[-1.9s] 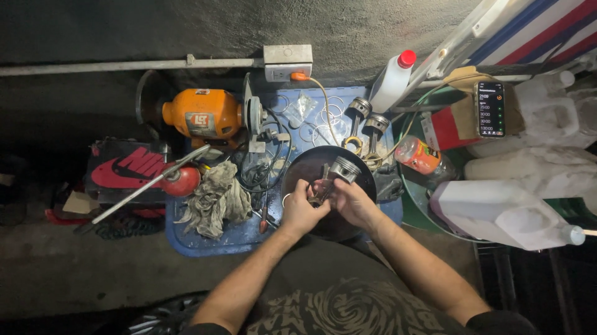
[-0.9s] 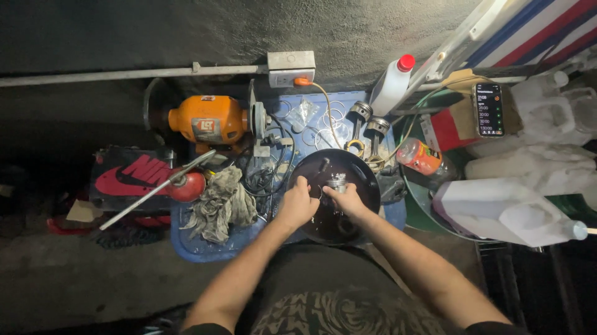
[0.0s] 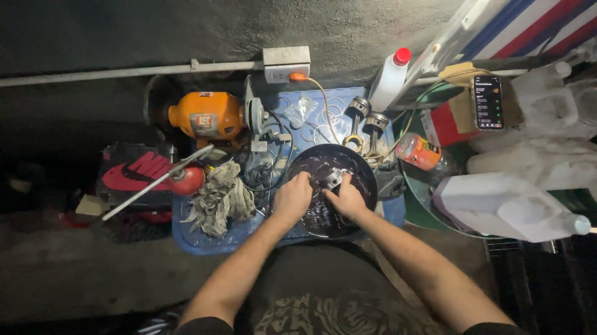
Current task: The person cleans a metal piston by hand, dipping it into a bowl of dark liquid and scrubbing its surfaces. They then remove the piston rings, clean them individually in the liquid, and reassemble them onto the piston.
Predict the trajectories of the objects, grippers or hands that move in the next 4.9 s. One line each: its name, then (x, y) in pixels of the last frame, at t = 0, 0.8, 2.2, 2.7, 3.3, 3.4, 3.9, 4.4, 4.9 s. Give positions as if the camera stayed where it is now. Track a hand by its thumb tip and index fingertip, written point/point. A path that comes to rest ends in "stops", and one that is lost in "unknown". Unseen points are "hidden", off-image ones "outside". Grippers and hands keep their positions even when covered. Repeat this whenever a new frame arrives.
left hand: (306, 183)/(308, 180) (314, 181)/(304, 185) (314, 173)/(305, 179) (316, 172)/(306, 178) (321, 175)/(311, 179) (324, 175)/(314, 179) (327, 178)/(317, 173) (327, 182)/(318, 177) (323, 176)/(316, 177)

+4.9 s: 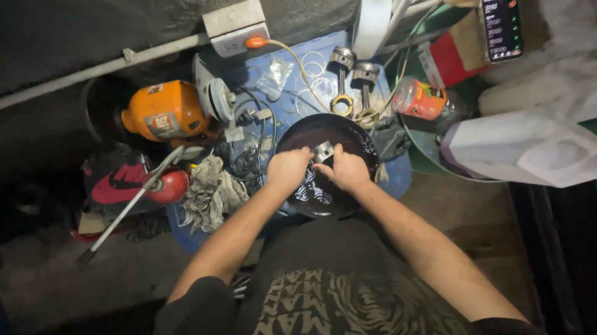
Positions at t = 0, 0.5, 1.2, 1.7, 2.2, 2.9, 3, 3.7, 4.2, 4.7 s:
right hand: (318, 166)/(340, 148) (314, 167)/(336, 152) (314, 166)/(335, 151) (314, 164)/(336, 148) (314, 168)/(336, 152) (313, 168)/(336, 150) (312, 166)/(335, 150) (320, 154)/(332, 160) (329, 150)/(329, 169) (322, 151)/(327, 161)

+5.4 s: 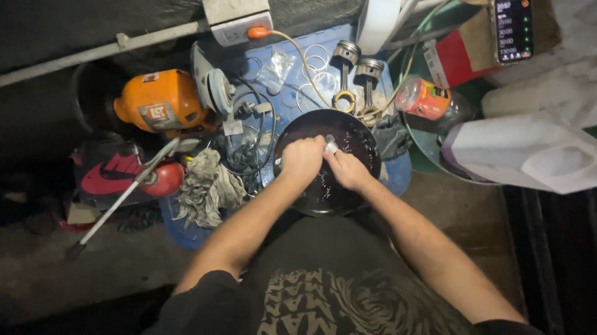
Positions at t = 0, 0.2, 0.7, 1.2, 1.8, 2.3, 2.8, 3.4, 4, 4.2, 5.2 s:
small scrubbing brush: (303, 152) (303, 151) (313, 145) hidden hidden (314, 147) (303, 152) (306, 149) (305, 153) (303, 159) (303, 150)
left hand: (322, 147)/(316, 149) (322, 146)/(317, 147) (314, 151)/(307, 153) (322, 144)/(316, 147) (323, 145)/(316, 148) (313, 153)/(305, 154) (325, 152)/(316, 148) (322, 145)/(319, 146) (318, 147)/(313, 150) (301, 163)/(294, 169) (304, 153)/(294, 160)
right hand: (325, 149)/(333, 162) (325, 151)/(332, 161) (328, 146)/(332, 158) (327, 146)/(329, 161) (325, 150)/(330, 165) (326, 148)/(330, 160) (326, 149)/(329, 162) (323, 153)/(331, 165) (324, 149)/(330, 160) (325, 149)/(330, 163) (312, 157)/(327, 159)

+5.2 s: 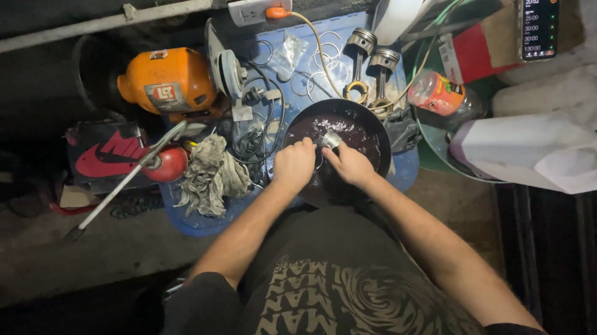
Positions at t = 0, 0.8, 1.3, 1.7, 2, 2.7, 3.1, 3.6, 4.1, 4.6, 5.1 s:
metal piston with connecting rod: (331, 141) (337, 141) (336, 140) (341, 137) (342, 140) (344, 138) (342, 138) (343, 140) (338, 139) (335, 144) (334, 145)
left hand: (316, 146)/(305, 153) (325, 148)/(315, 153) (319, 146)/(314, 149) (325, 140)/(322, 144) (327, 141)/(325, 146) (337, 140)/(330, 137) (333, 140)/(326, 143) (334, 133)/(331, 141) (310, 143)/(306, 148) (314, 152)/(304, 156) (320, 147)/(310, 151)
right hand: (324, 150)/(337, 153) (335, 145)/(339, 158) (332, 146)/(341, 158) (334, 142)/(342, 163) (332, 145)/(342, 166) (334, 145)/(343, 165) (331, 147)/(340, 167) (332, 153)/(339, 165) (331, 146)/(343, 168) (324, 153)/(340, 167) (327, 146)/(338, 169)

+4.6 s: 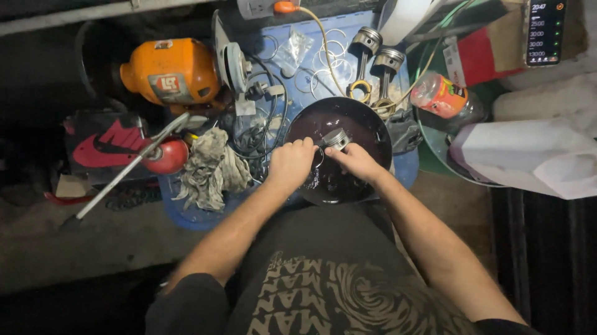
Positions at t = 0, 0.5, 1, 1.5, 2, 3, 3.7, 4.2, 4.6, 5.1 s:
small scrubbing brush: (315, 144) (321, 140) (329, 140) (321, 144) (319, 138) (322, 137) (315, 143) (326, 134) (312, 138) (307, 140)
left hand: (316, 148)/(306, 152) (321, 144)/(311, 147) (330, 140)/(321, 145) (313, 150)/(310, 156) (334, 133)/(331, 137) (336, 135)/(333, 140) (326, 142)/(323, 147) (339, 134)/(334, 141) (326, 139)/(322, 145) (318, 149)/(303, 138)
right hand: (325, 150)/(340, 165) (329, 143)/(339, 167) (328, 152)/(339, 168) (332, 149)/(339, 165) (332, 149)/(337, 163) (333, 151)/(339, 165) (331, 152)/(336, 166) (333, 154)/(335, 166) (331, 154)/(337, 165) (337, 146)/(334, 159)

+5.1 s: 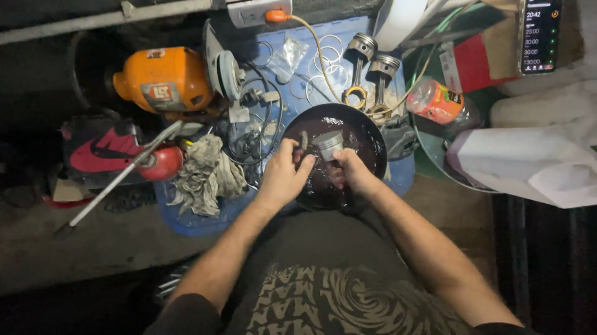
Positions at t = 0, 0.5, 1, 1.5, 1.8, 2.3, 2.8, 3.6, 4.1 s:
metal piston with connecting rod: (330, 148) (337, 147) (329, 151) (346, 148) (358, 148) (341, 150) (338, 152) (341, 153) (342, 155)
small scrubbing brush: (301, 148) (306, 126) (301, 133) (322, 120) hidden hidden hidden (319, 120) (319, 120)
thin metal piston ring: hidden hidden hidden hidden hidden (314, 155) (325, 153) (329, 149) (331, 152)
left hand: (312, 157)/(298, 146) (332, 155)/(314, 138) (327, 159)/(306, 147) (339, 147)/(321, 123) (321, 166)/(313, 157) (316, 155)/(314, 157) (322, 154)/(322, 160) (327, 148)/(324, 156) (331, 154)/(326, 160)
right hand: (332, 153)/(330, 166) (354, 149)/(340, 168) (330, 147)/(310, 144) (339, 133)/(344, 156) (362, 135)/(346, 143) (330, 140)/(335, 148) (333, 150)/(332, 143) (343, 157)/(332, 148) (344, 161)/(333, 150)

